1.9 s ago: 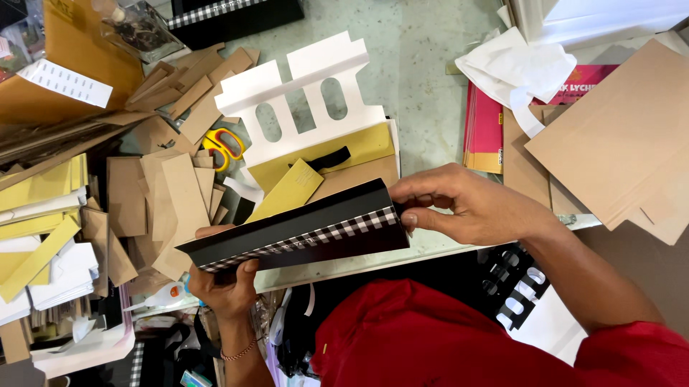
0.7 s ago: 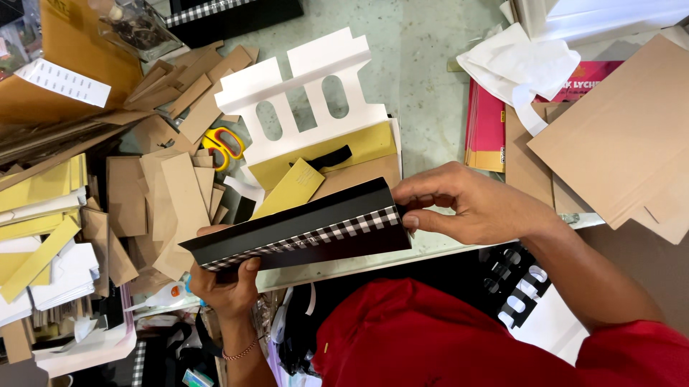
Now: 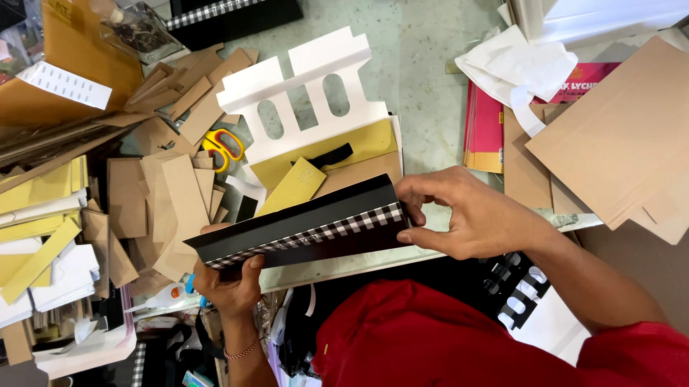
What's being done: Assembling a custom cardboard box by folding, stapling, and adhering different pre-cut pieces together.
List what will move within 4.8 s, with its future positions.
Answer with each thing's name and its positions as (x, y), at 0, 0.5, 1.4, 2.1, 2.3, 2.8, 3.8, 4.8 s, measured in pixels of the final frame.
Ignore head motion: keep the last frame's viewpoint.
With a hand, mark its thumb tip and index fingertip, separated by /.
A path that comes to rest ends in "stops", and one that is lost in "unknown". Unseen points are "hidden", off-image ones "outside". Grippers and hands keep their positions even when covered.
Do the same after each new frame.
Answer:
black cardboard box with checkered trim and white flaps: (314, 181) (317, 182) (338, 164) (310, 184) (317, 179) (324, 177) (309, 178) (308, 180)
left hand: (255, 253)/(238, 237) (260, 254)/(240, 236) (249, 265)/(177, 241) (238, 264)/(213, 231) (252, 254)/(224, 227) (293, 263)/(252, 237) (288, 271)/(259, 244) (283, 267)/(250, 247)
right hand: (398, 237)/(409, 218) (396, 219)/(420, 219) (438, 165)/(448, 153) (464, 152)/(474, 136) (470, 152)/(476, 140) (476, 146)/(483, 134) (455, 155)/(464, 129) (453, 152)/(461, 129)

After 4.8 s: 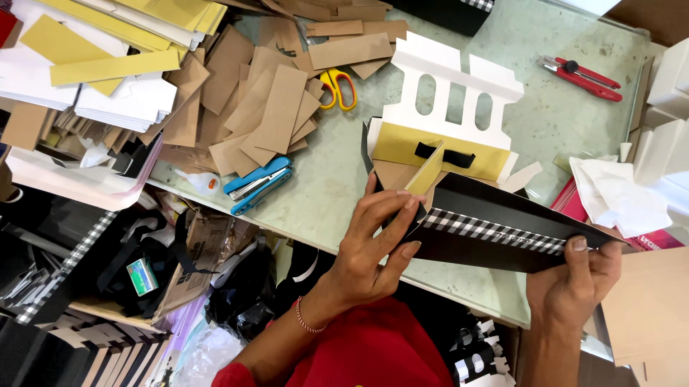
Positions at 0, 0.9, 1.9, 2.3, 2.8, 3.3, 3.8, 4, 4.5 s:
black cardboard box with checkered trim and white flaps: (454, 178) (454, 178) (454, 176) (455, 178) (456, 175) (454, 176) (438, 177) (438, 189) (441, 199)
left hand: (412, 239)/(415, 204) (411, 236)/(417, 204) (411, 230)/(421, 206) (417, 230)/(428, 214) (427, 254)/(433, 206) (413, 232)/(414, 204) (368, 236)/(370, 230) (359, 252)/(362, 248) (366, 259)/(366, 255)
right hand: (575, 236)/(597, 223) (572, 236)/(596, 215) (571, 234)/(585, 230) (571, 242)/(591, 223) (579, 236)/(602, 223) (565, 241)/(583, 232) (512, 261)/(522, 261) (481, 277)/(487, 282) (480, 305)/(517, 284)

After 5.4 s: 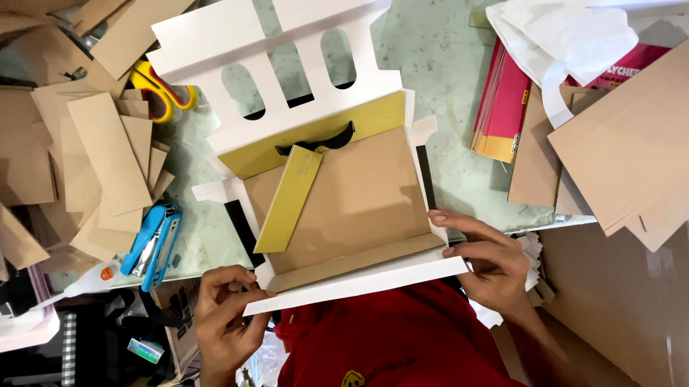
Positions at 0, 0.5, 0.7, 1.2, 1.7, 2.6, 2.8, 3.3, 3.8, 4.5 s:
black cardboard box with checkered trim and white flaps: (325, 174) (327, 174) (327, 175) (324, 166) (327, 164) (326, 166) (323, 165) (276, 205) (265, 207) (276, 195)
left hand: (269, 295)/(270, 291) (279, 302)/(260, 288) (275, 292)/(256, 275) (267, 278)/(249, 284) (267, 273)/(250, 281) (270, 269)/(253, 279) (269, 273)/(257, 282) (252, 298)/(230, 286) (238, 302)/(219, 295) (252, 304)/(241, 289)
right hand: (463, 256)/(446, 256) (440, 258)/(446, 241) (441, 251)/(453, 243) (434, 244)/(444, 236) (434, 243)/(446, 236) (442, 229)/(447, 233) (466, 248)/(457, 248) (301, 296)/(282, 289) (300, 286)/(281, 285) (305, 284)/(295, 280)

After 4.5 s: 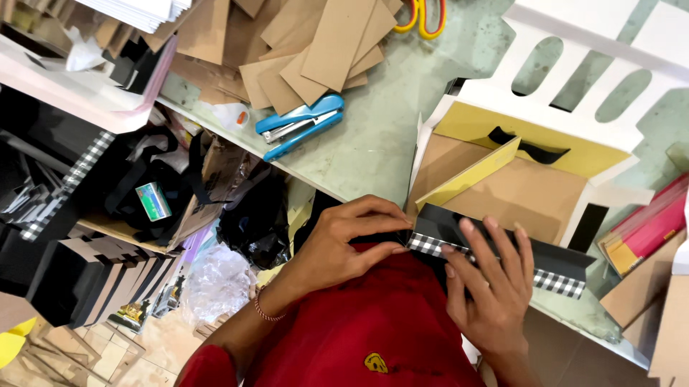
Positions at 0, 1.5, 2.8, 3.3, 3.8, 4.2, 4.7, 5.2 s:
black cardboard box with checkered trim and white flaps: (517, 175) (526, 179) (530, 177) (532, 178) (533, 176) (536, 176) (537, 178) (549, 182)
left hand: (406, 246)/(412, 227) (437, 268)/(434, 245) (434, 260)/(436, 253) (436, 260)/(437, 253) (437, 259)/(440, 253) (438, 259)/(441, 253) (443, 265)/(440, 254) (450, 268)/(446, 225)
right hand: (452, 260)/(443, 251) (445, 239)/(458, 242) (450, 238)/(452, 237) stops

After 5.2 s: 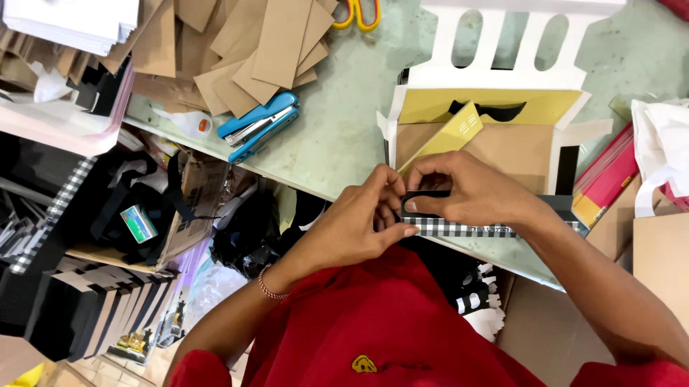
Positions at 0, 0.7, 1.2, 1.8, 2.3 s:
black cardboard box with checkered trim and white flaps: (484, 138) (488, 144) (499, 147) (497, 129) (493, 112)
left hand: (409, 233)/(401, 194) (410, 231)/(420, 206) (461, 238)/(463, 217) (477, 237)/(476, 210) (437, 222)/(444, 197)
right hand: (407, 206)/(411, 204) (446, 239)/(449, 208) (509, 238)/(516, 212) (526, 239)/(516, 233) (499, 226)/(473, 228)

